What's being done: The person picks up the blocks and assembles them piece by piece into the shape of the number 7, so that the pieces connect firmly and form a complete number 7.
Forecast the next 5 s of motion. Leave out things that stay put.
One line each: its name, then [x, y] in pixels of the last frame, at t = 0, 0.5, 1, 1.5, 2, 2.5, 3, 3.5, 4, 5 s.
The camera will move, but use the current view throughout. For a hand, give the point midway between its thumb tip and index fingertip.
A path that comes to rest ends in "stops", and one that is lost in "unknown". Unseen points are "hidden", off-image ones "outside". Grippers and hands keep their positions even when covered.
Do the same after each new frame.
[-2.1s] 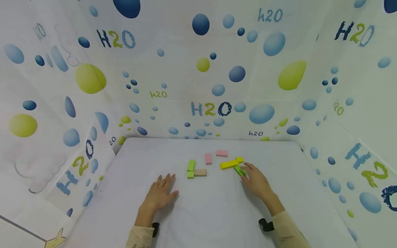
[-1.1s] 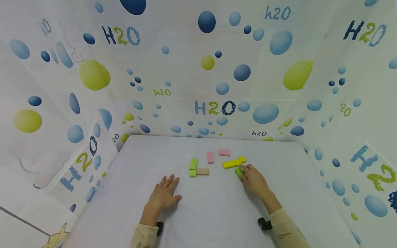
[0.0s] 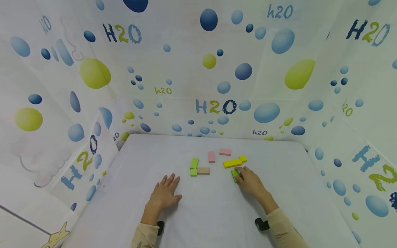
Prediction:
green rectangular block: [236, 176] [234, 178] [232, 181] [229, 183] [227, 186] [226, 188] [224, 190] [223, 191] [221, 193] [218, 197]
right hand: [230, 173] [229, 175] [226, 178] [223, 180] [220, 183] [220, 185] [218, 187] [217, 189] [215, 191] [212, 195]

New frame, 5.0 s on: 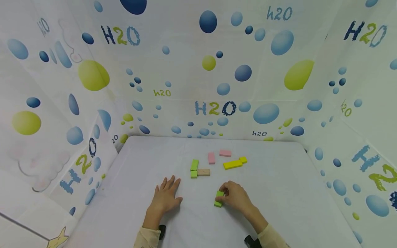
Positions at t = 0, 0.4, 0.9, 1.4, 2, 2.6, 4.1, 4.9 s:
right hand: [213, 196] [212, 198] [211, 197] [210, 188] [205, 182] [200, 177] [199, 176] [204, 177]

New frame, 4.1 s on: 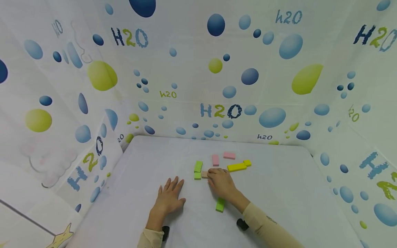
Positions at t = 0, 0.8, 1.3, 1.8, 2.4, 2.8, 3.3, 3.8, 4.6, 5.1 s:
natural wood block: [208, 174] [211, 176] [213, 177] [215, 178] [218, 179] [219, 181] [221, 182] [223, 183] [224, 187] [224, 188]
right hand: [203, 177] [208, 178] [209, 178] [211, 178] [213, 182] [213, 183] [214, 183] [215, 184] [217, 186] [218, 187]

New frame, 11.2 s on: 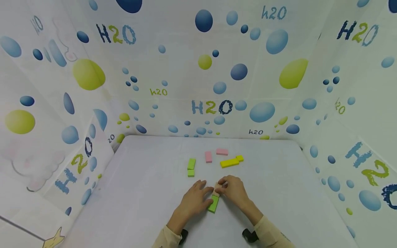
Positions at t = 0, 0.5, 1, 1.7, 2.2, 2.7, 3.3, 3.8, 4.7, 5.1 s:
right hand: [213, 187] [213, 186] [213, 176] [209, 163] [204, 160] [202, 155] [203, 156] [203, 157] [205, 160] [205, 162]

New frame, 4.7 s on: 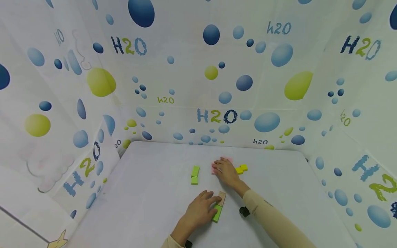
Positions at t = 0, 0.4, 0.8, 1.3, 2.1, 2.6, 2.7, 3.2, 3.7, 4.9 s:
pink rectangular block: [214, 169] [214, 171] [215, 172] [216, 174] [217, 177] [219, 179] [219, 179] [220, 181] [222, 182] [225, 185]
right hand: [208, 167] [209, 169] [210, 170] [210, 172] [212, 176] [212, 177] [213, 178] [214, 180] [216, 181] [220, 185]

